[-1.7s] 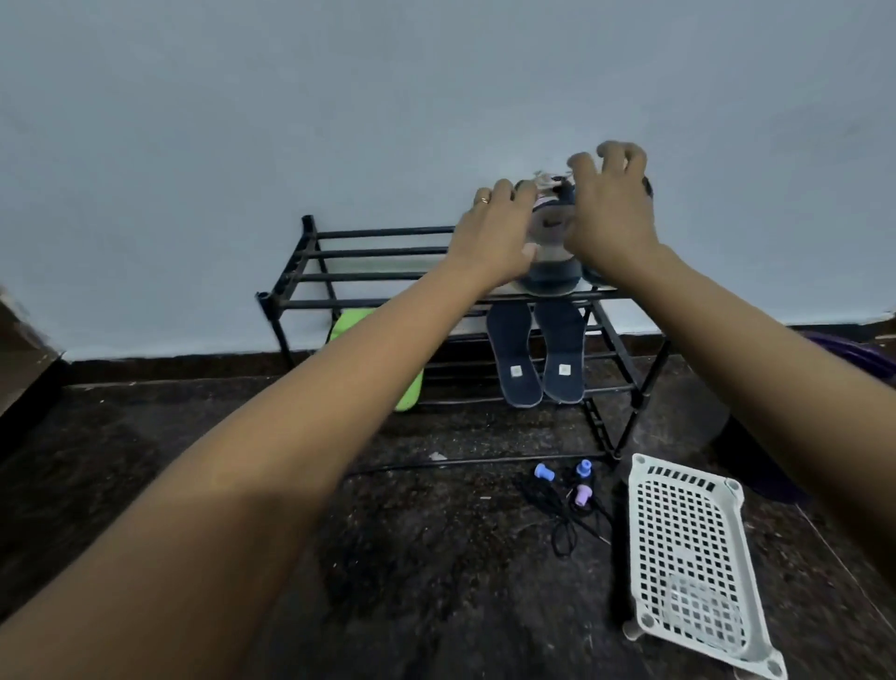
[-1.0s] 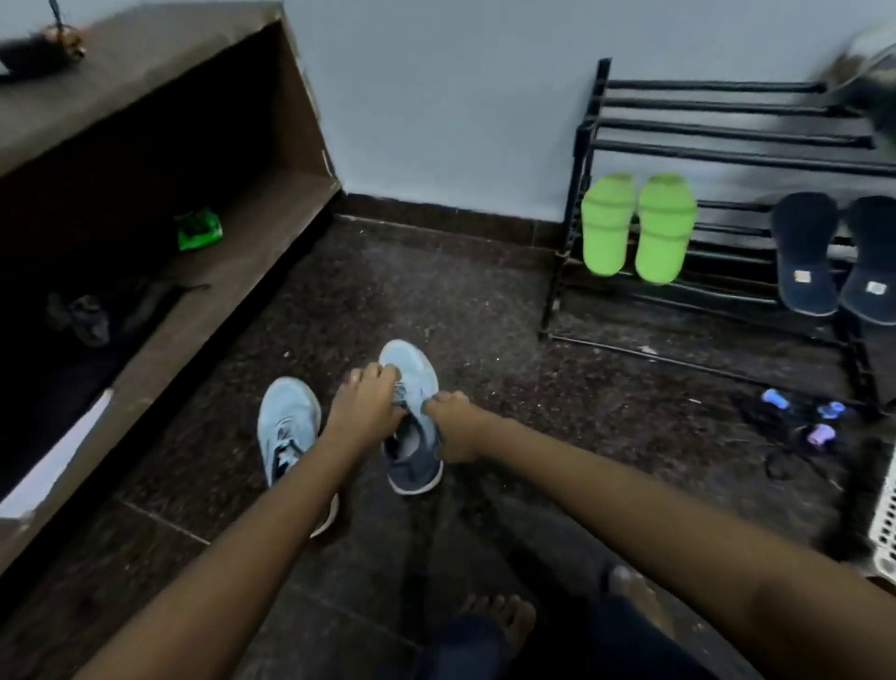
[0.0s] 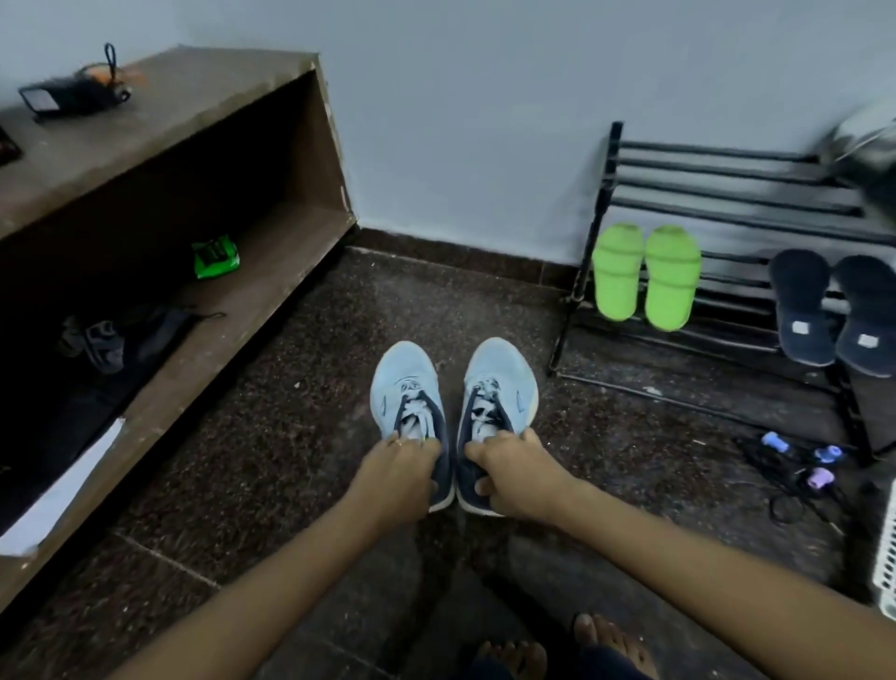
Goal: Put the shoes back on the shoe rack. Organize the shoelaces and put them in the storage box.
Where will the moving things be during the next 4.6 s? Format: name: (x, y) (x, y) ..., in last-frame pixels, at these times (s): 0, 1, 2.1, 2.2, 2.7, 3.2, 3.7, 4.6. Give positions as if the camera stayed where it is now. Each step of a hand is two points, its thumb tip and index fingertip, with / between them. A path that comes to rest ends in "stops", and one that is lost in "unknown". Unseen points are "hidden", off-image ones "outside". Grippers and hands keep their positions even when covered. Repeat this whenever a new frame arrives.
light blue and navy sneaker: (410, 414) (716, 121) (668, 153) stops
light blue and navy sneaker: (496, 414) (786, 148) (749, 158) stops
black shoelace: (784, 477) (784, 477) (784, 477) (784, 477) (784, 477) (783, 469) (894, 417) (863, 371)
left hand: (436, 473)/(433, 453) (733, 160)/(737, 136) (748, 211)/(767, 175) (756, 285)/(771, 252) (750, 469)/(747, 443) (733, 478)/(731, 461) (864, 413)/(868, 375) (816, 365)/(820, 382)
right hand: (481, 474)/(474, 454) (830, 155)/(805, 135) (802, 250)/(812, 205) (790, 325)/(795, 287) (778, 508)/(786, 492) (785, 495)/(789, 503) outside outside

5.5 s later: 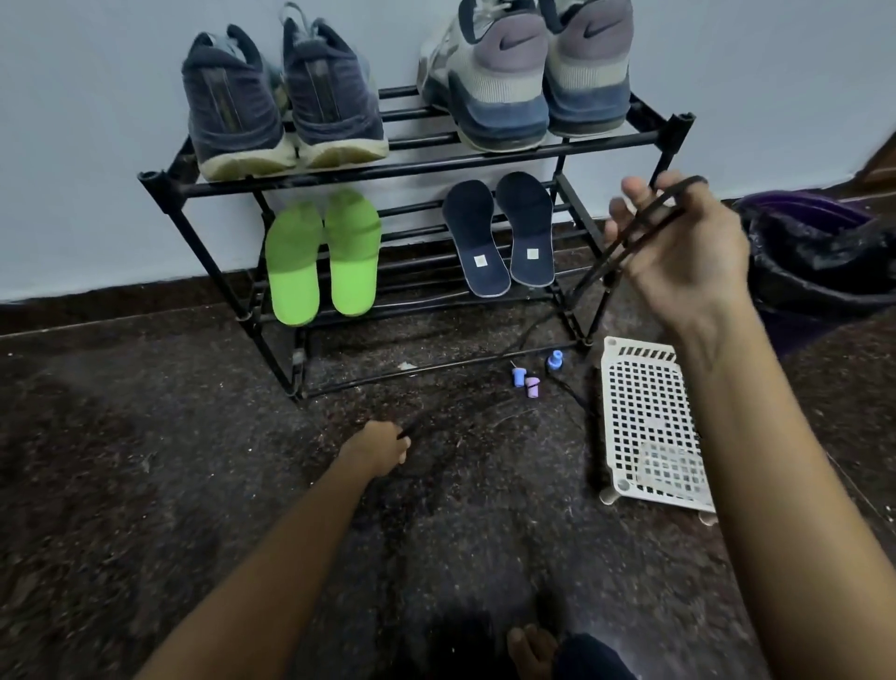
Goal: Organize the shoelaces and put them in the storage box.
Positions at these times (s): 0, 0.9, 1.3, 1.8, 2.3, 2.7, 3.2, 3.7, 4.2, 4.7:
black shoelace: (588, 280) (479, 386) (503, 349) (591, 301) (561, 355) (557, 348) (523, 361) (593, 282) (534, 365) (505, 353)
left hand: (407, 434)/(396, 453) (463, 353)/(470, 357) (420, 359)/(426, 360) (388, 395)/(393, 405) (377, 411)/(373, 418) (546, 376)/(540, 352) (482, 371)/(493, 386) (464, 358)/(468, 376) (464, 407)/(444, 422) (444, 350)/(432, 351)
right hand: (661, 185)/(661, 186) (480, 409)/(484, 383) (521, 340)/(521, 354) (668, 233)/(675, 219) (597, 311)/(597, 327) (588, 242)/(551, 289) (552, 340)/(556, 317) (708, 220)/(697, 228) (543, 314)/(526, 326) (494, 254)/(447, 288)

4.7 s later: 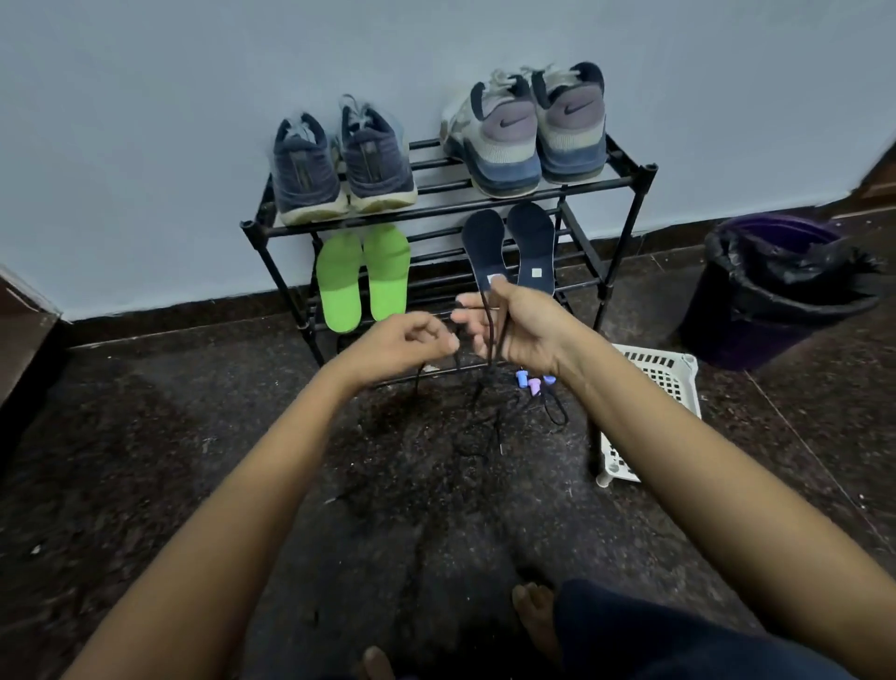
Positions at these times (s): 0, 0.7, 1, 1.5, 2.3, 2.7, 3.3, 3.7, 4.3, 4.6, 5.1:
black shoelace: (489, 344) (476, 262) (416, 306) (384, 330) (287, 386) (385, 402) (414, 423) (419, 410) (374, 373) (403, 403) (434, 382)
left hand: (458, 348)/(450, 350) (463, 307)/(470, 299) (318, 320)/(339, 315) (275, 318)/(285, 315) (185, 354)/(209, 361) (342, 340)/(348, 356) (357, 343)/(367, 367) (375, 341)/(389, 351) (334, 314)/(344, 325) (384, 326)/(381, 325) (343, 335)/(354, 329)
right hand: (494, 279)/(460, 304) (587, 152)/(575, 110) (618, 240)/(616, 216) (568, 329)/(570, 343) (664, 344)/(661, 326) (365, 428)/(384, 375) (401, 406)/(397, 393) (390, 370)/(402, 366) (445, 324)/(467, 317) (374, 352)/(382, 344) (381, 342)/(391, 359)

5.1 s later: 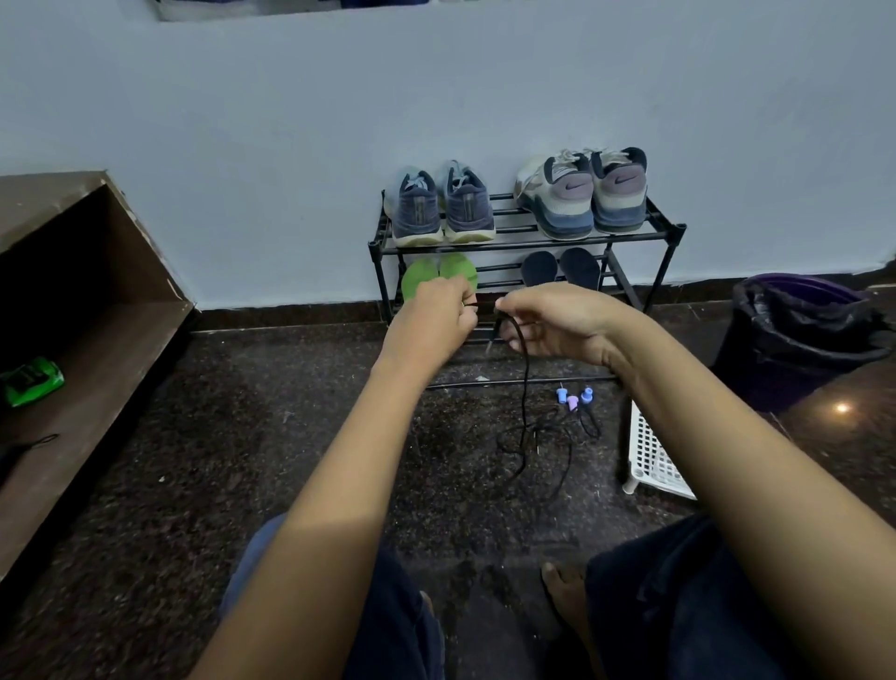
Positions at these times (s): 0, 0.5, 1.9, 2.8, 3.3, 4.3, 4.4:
black shoelace: (518, 339) (534, 319) (483, 289) (544, 280) (469, 357) (455, 310) (463, 305)
left hand: (462, 308)/(468, 307) (505, 299)/(506, 319) (423, 252)/(440, 249) (511, 336)/(534, 331) (492, 280)/(508, 285) (450, 257)/(471, 270) (465, 274)/(486, 288)
right hand: (492, 308)/(499, 317) (523, 287)/(528, 301) (483, 299)/(474, 307) (550, 222)/(532, 250) (478, 324)/(462, 291) (466, 313)/(457, 338) (487, 286)/(480, 306)

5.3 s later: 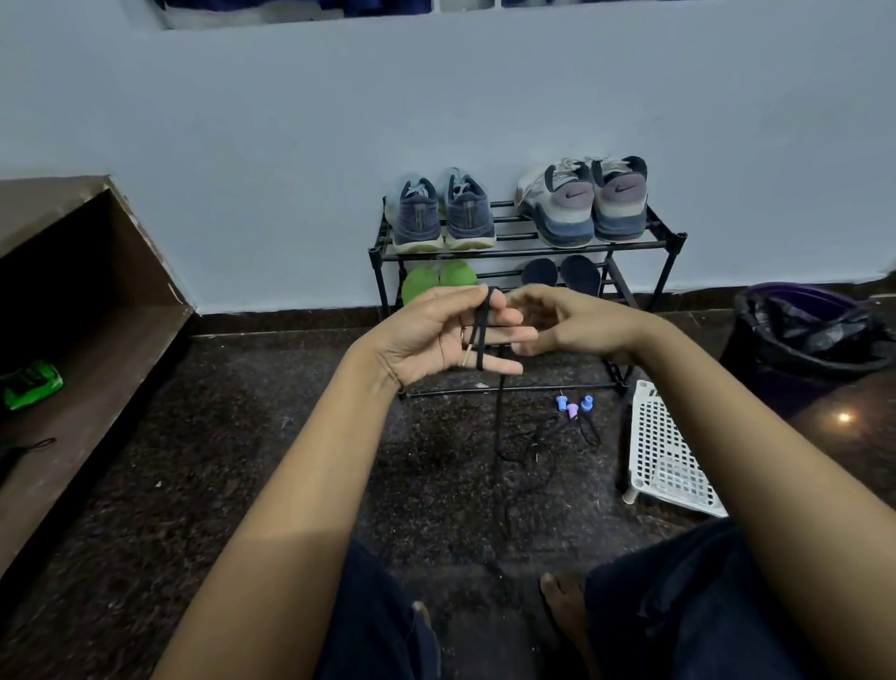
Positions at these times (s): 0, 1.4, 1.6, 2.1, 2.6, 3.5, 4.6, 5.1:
black shoelace: (482, 327) (469, 308) (481, 329) (471, 313) (463, 311) (448, 289) (481, 324) (480, 316)
left hand: (496, 294)/(509, 311) (466, 279)/(486, 295) (488, 319)/(505, 334) (480, 283)/(498, 293) (472, 282)/(499, 287) (438, 262)/(468, 264) (493, 294)/(517, 310) (486, 290)/(516, 295)
right hand: (519, 352)/(499, 320) (512, 267)/(511, 287) (562, 216)/(561, 226) (534, 323)/(544, 341) (495, 276)/(482, 284) (469, 318)/(479, 347) (531, 313)/(530, 304) (497, 280)/(483, 281)

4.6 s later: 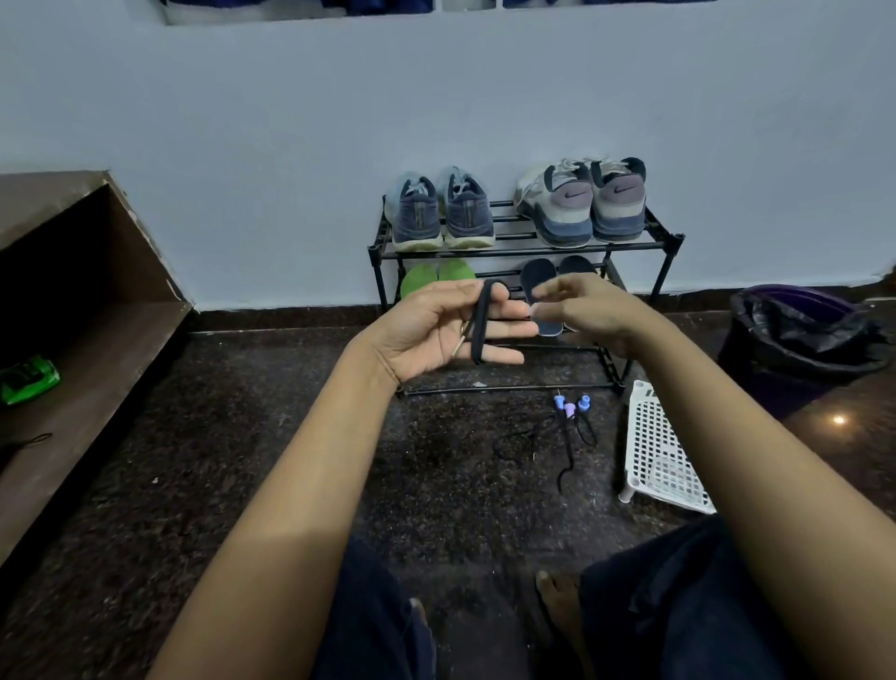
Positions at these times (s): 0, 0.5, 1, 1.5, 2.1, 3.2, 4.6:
black shoelace: (480, 321) (479, 313) (453, 275) (484, 334) (483, 312) (458, 287) (477, 301)
left hand: (492, 291)/(516, 307) (485, 287)/(515, 292) (441, 248)/(471, 246) (497, 312)/(517, 329) (490, 282)/(508, 293) (453, 268)/(484, 267) (483, 294)/(503, 306)
right hand: (530, 312)/(529, 303) (497, 278)/(482, 278) (463, 344)/(462, 369) (526, 261)/(529, 278) (511, 316)/(498, 303) (470, 331)/(463, 356) (473, 322)/(478, 351)

